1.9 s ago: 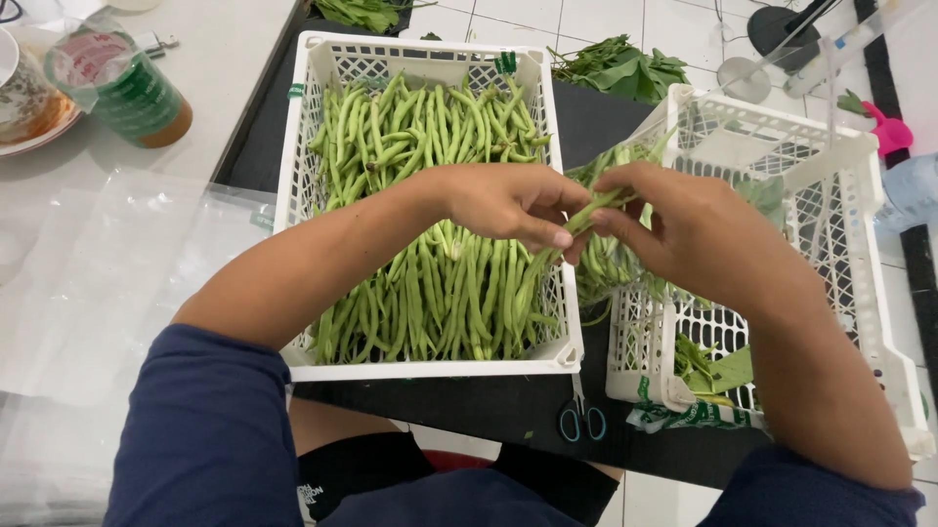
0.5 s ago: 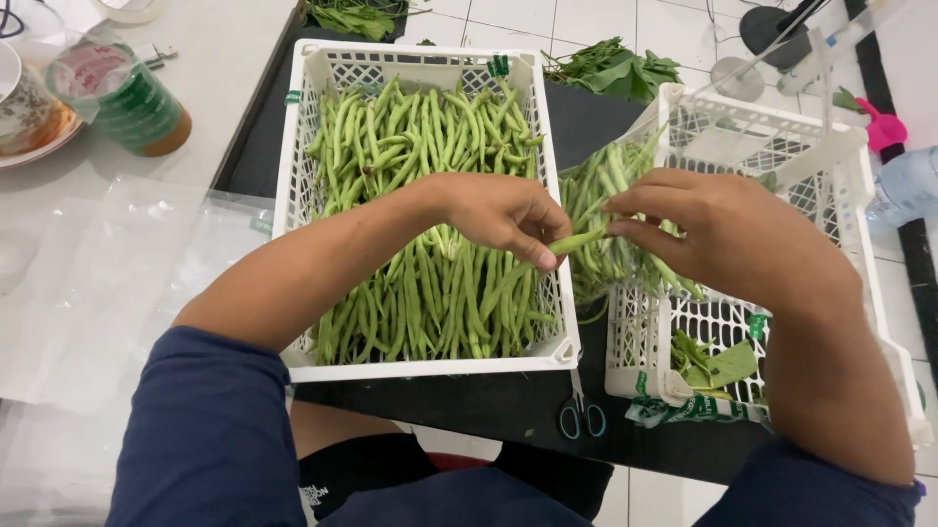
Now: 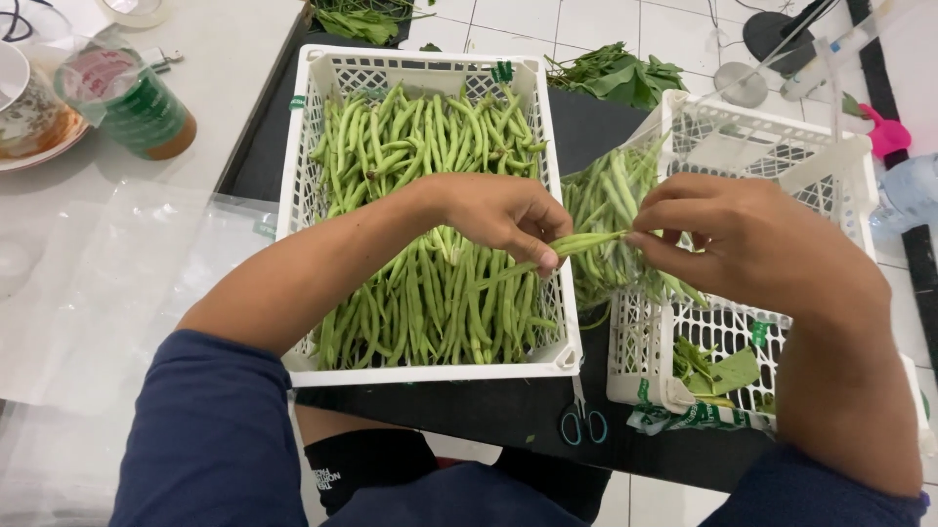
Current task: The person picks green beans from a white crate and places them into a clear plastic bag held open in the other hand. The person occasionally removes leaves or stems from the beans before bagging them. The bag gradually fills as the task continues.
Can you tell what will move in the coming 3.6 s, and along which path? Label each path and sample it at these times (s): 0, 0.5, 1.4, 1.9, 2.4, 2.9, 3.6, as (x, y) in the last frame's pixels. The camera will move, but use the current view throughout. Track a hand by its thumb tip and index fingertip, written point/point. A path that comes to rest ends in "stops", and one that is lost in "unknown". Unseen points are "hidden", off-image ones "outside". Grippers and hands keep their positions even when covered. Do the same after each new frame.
small bunch of green beans: (566, 246) (579, 268) (563, 235) hidden hidden hidden hidden
left hand: (553, 271)/(550, 273) (549, 275)/(558, 284) (568, 249)/(550, 252) (541, 222)/(559, 199) (521, 216)/(515, 217) (527, 210)/(519, 198) (537, 196)/(506, 204)
right hand: (633, 257)/(632, 249) (634, 266)/(636, 263) (758, 163)/(755, 157) (660, 213)/(660, 167) (613, 227)/(667, 209) (642, 218)/(639, 165) (638, 231)/(637, 190)

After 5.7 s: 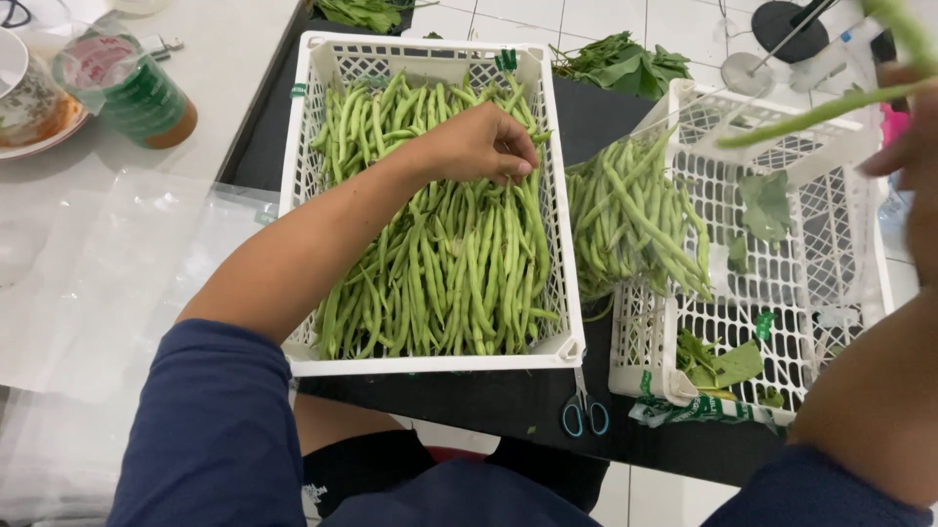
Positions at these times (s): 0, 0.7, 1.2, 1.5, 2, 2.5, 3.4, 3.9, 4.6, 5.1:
small bunch of green beans: hidden (556, 253) (547, 202) (538, 198) (530, 224) (533, 242) hidden hidden hidden hidden
small bunch of green beans: hidden hidden hidden hidden hidden hidden hidden hidden (680, 189) (711, 192)
left hand: (529, 170)/(535, 173) (525, 182)/(542, 179) (533, 205)/(547, 181) (525, 208)/(542, 197) (520, 210)/(542, 188) (534, 222)/(549, 208) (534, 232)/(533, 213) stops

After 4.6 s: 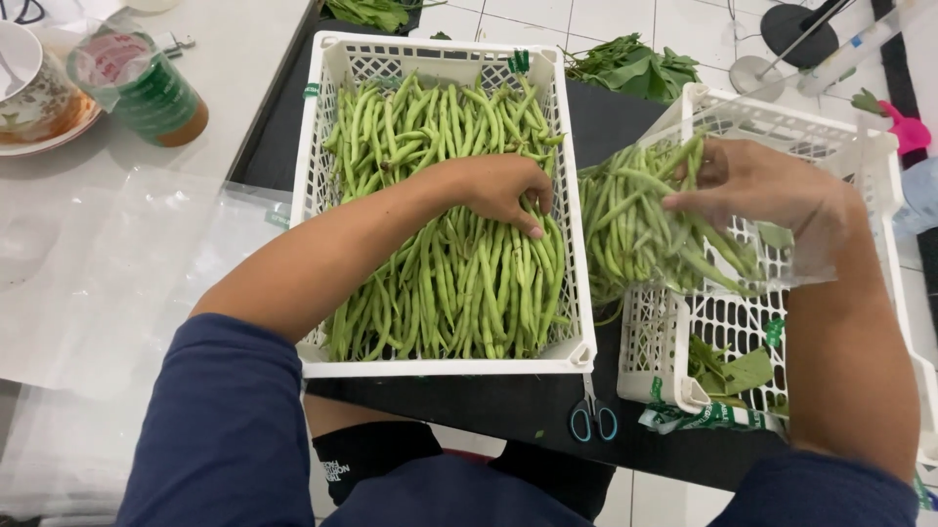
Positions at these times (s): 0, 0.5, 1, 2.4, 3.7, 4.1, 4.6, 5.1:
small bunch of green beans: (695, 198) (726, 201) (788, 194) (797, 191) hidden hidden hidden hidden
left hand: (542, 237)/(542, 219) (542, 237)/(543, 216) (543, 233)/(541, 215) (572, 170)/(561, 163) (347, 302)/(354, 304) (463, 240)/(413, 251) (443, 152)/(428, 147) (425, 123)/(424, 140)
right hand: (668, 204)/(671, 197) (704, 210)/(701, 179) (799, 209)/(786, 204) (821, 171)/(816, 200) (801, 197)/(801, 176) (757, 209)/(717, 218) (777, 184)/(717, 213) (684, 225)/(714, 165)

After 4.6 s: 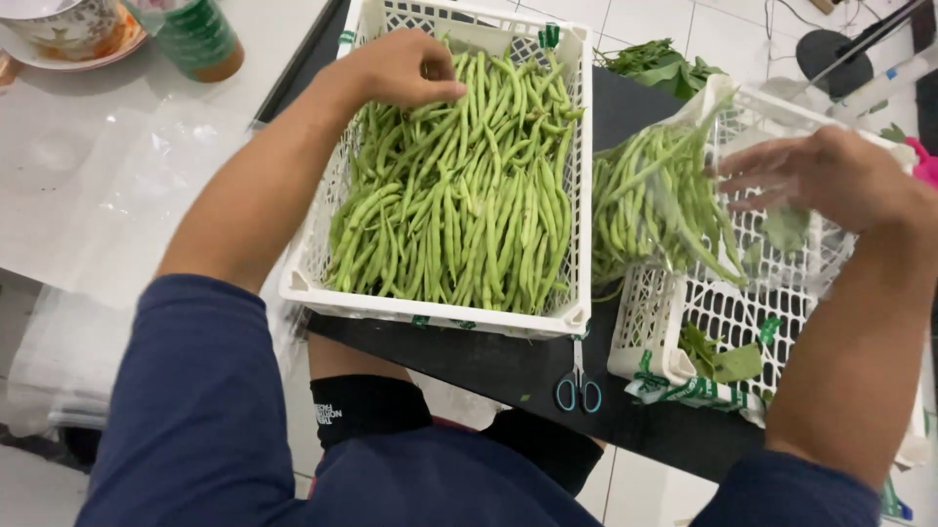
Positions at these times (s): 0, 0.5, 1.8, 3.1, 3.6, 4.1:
small bunch of green beans: hidden hidden hidden (858, 114) (873, 32) (515, 181)
left hand: (466, 94)/(452, 90) (452, 56)/(449, 76) (526, 78)/(503, 88) (529, 67)/(507, 77) (587, 89)/(585, 75) (500, 8)/(483, 43)
right hand: (783, 141)/(723, 175) (689, 180)/(726, 128) (653, 150)/(664, 159) (848, 104)/(843, 115) outside/(925, 91) (489, 184)/(496, 181)

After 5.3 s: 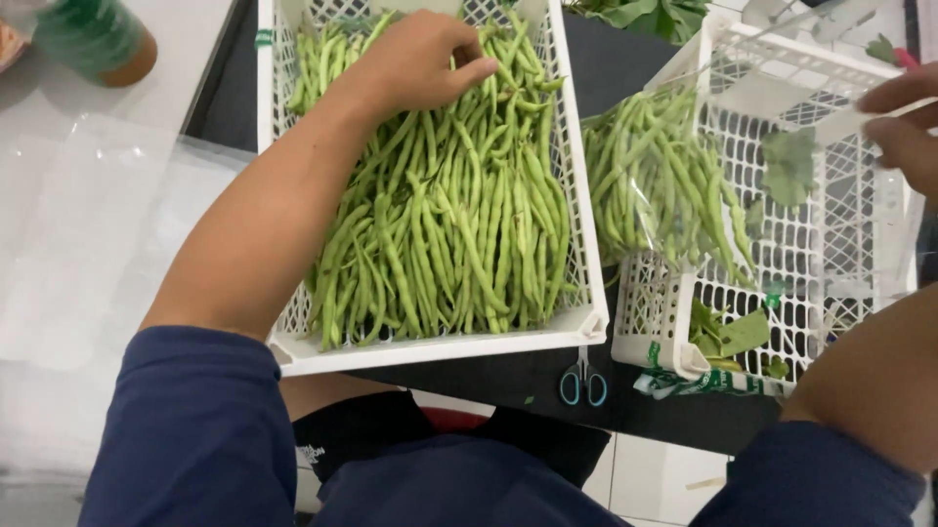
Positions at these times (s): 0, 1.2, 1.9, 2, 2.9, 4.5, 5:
left hand: (497, 67)/(475, 76) (497, 77)/(474, 86) (490, 74)/(466, 84) (489, 76)/(458, 91) (542, 82)/(541, 8) (380, 244)/(389, 100) (388, 260)/(393, 159)
right hand: (852, 125)/(849, 114) (673, 185)/(674, 189) (690, 172)/(710, 176) (714, 185)/(715, 162) unknown

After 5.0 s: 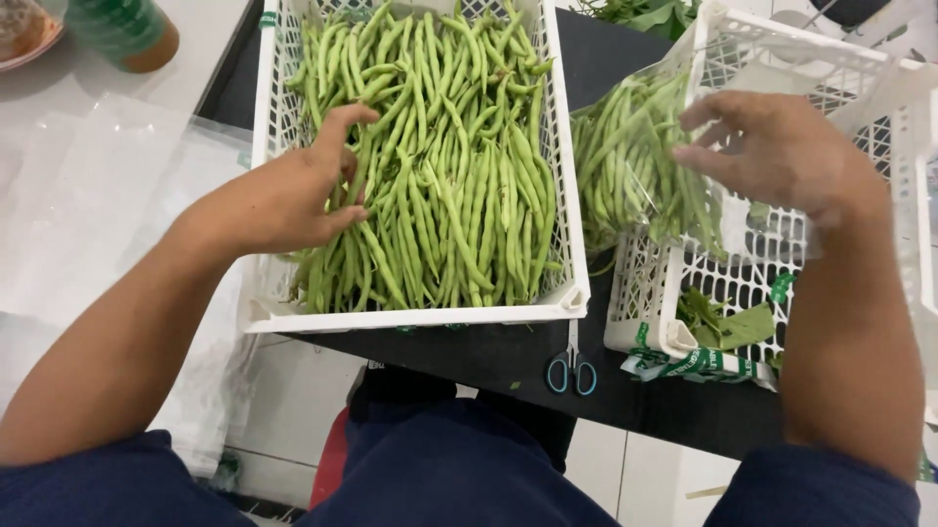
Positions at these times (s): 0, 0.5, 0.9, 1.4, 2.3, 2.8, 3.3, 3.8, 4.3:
small bunch of green beans: hidden hidden hidden (686, 131) (711, 130) (699, 124) (683, 115) (586, 164) (543, 143)
left hand: (366, 217)/(374, 120) (377, 196)/(352, 171) (512, 154)/(500, 137) (530, 153)/(500, 145) (535, 155)/(499, 154) (531, 135)/(500, 138) (575, 186)/(603, 109) (572, 197)/(593, 186) (544, 171)/(528, 169)
right hand: (674, 155)/(682, 125) (635, 167)/(676, 131) (663, 149)/(690, 141) (673, 129)/(682, 123) (714, 121)/(732, 123) unknown

